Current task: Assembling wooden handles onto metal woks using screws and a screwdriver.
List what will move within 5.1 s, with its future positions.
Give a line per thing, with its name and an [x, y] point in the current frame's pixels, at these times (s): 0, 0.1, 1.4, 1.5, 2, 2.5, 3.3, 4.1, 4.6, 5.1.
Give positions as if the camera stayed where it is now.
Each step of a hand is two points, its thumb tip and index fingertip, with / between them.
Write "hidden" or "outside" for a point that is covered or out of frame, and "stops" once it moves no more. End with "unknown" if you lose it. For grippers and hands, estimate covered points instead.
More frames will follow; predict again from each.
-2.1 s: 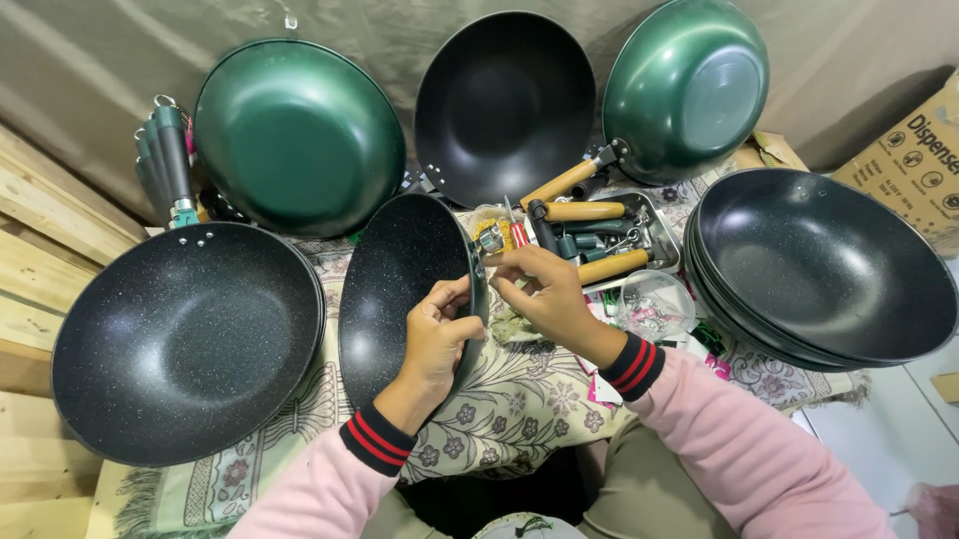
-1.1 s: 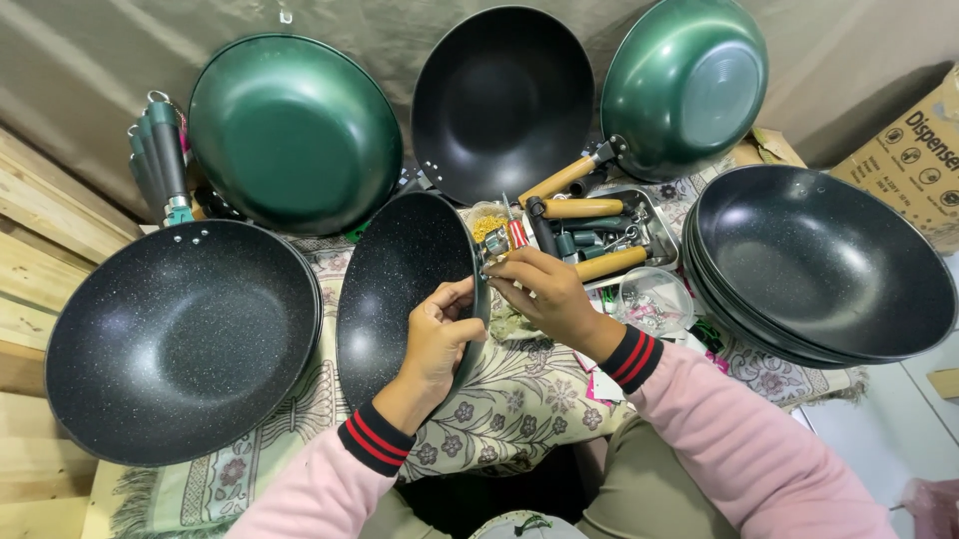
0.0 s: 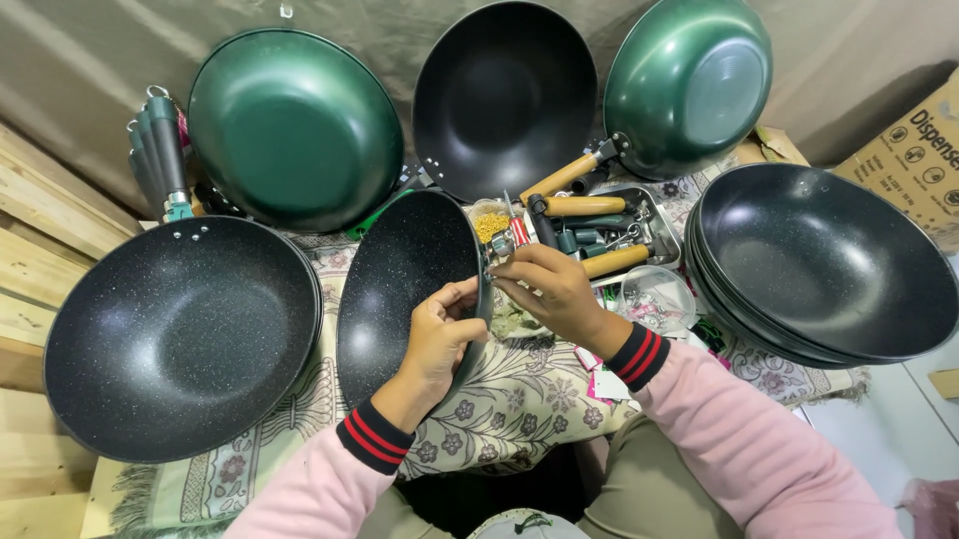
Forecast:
black speckled wok with handle bracket: [412, 302] [410, 301] [440, 302] [440, 303] [459, 349] [457, 328] [471, 340] stops
red and white striped screwdriver: [518, 228] [518, 228] [518, 228] [518, 228] [518, 228] [518, 228] [518, 228] [513, 205] [506, 162] [438, 269]
left hand: [494, 345]/[489, 283] [491, 343]/[489, 282] [544, 364]/[549, 303] [524, 341]/[537, 306] [416, 288]/[428, 244] [362, 284]/[371, 287] [427, 266]/[428, 254] [514, 257]/[508, 218] [477, 289]/[478, 263] [455, 305]/[443, 277]
right hand: [492, 273]/[487, 270] [497, 274]/[492, 270] [544, 276]/[543, 249] [544, 272]/[544, 248] [533, 267]/[524, 250] [555, 310]/[571, 307] [543, 240]/[554, 241] [519, 217]/[527, 219] [512, 187]/[522, 181] [439, 280]/[449, 291]

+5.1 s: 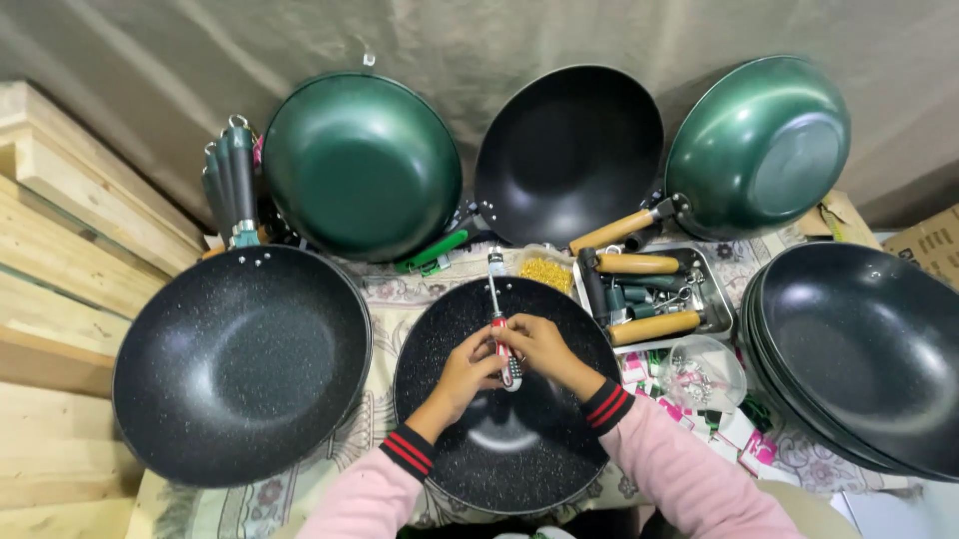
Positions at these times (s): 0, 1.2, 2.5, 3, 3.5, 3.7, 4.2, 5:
left hand: [506, 360]/[495, 327] [520, 390]/[499, 337] [519, 390]/[508, 348] [523, 388]/[507, 350] [525, 385]/[508, 351] [518, 388]/[508, 348] [522, 384]/[505, 349] [522, 376]/[505, 342]
right hand: [492, 332]/[500, 343] [498, 341]/[507, 357] [493, 356]/[507, 366] [492, 350]/[507, 365] stops

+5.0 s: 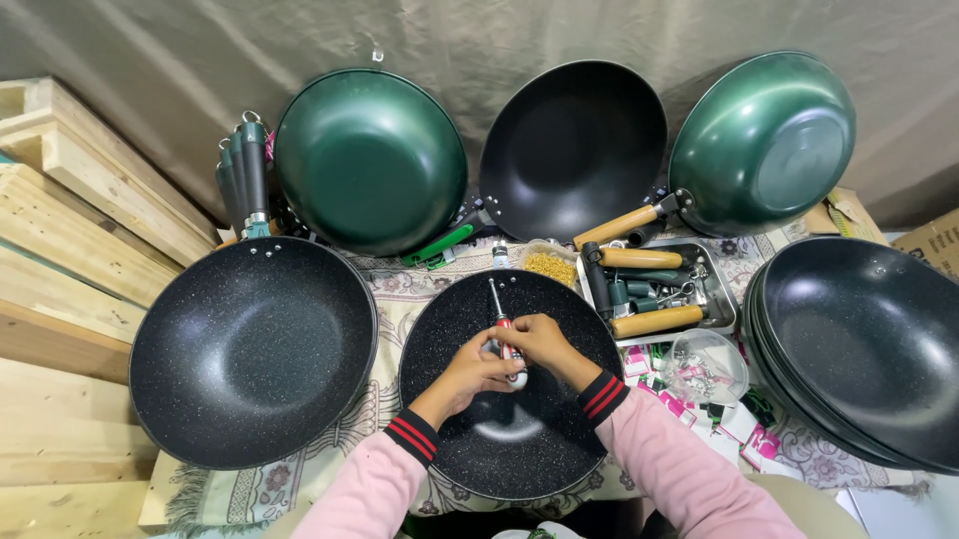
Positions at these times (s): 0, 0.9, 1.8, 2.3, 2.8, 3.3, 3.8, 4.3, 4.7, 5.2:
left hand: [522, 362]/[506, 330] [521, 364]/[506, 338] [519, 364]/[507, 335] [521, 375]/[509, 343] stops

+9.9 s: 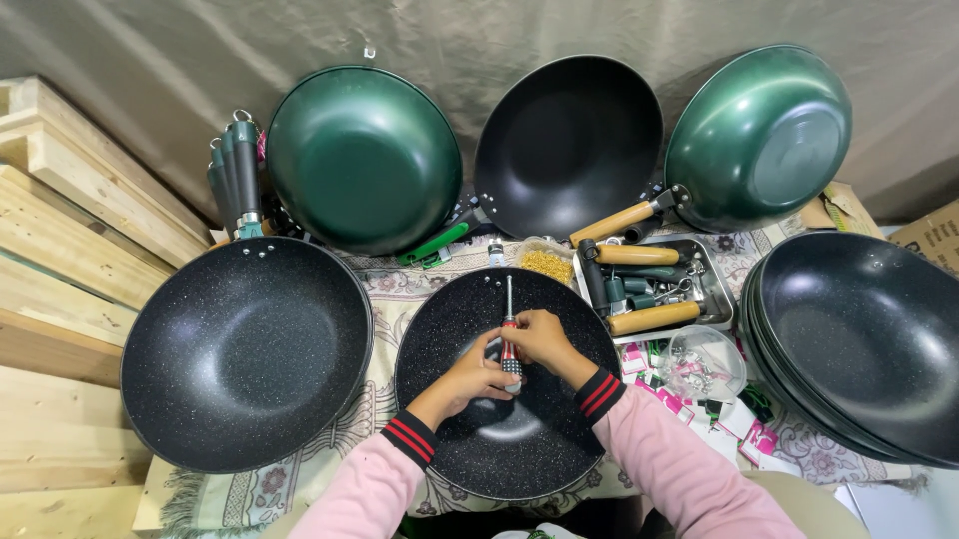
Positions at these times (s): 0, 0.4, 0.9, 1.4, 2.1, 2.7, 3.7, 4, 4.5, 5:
left hand: [516, 380]/[498, 332] [520, 378]/[498, 328] [521, 381]/[496, 339] [523, 381]/[509, 357] [520, 377]/[507, 359] [523, 381]/[519, 357] [522, 380]/[512, 349] [519, 381]/[513, 349] [524, 383]/[508, 344] [522, 383]/[505, 344]

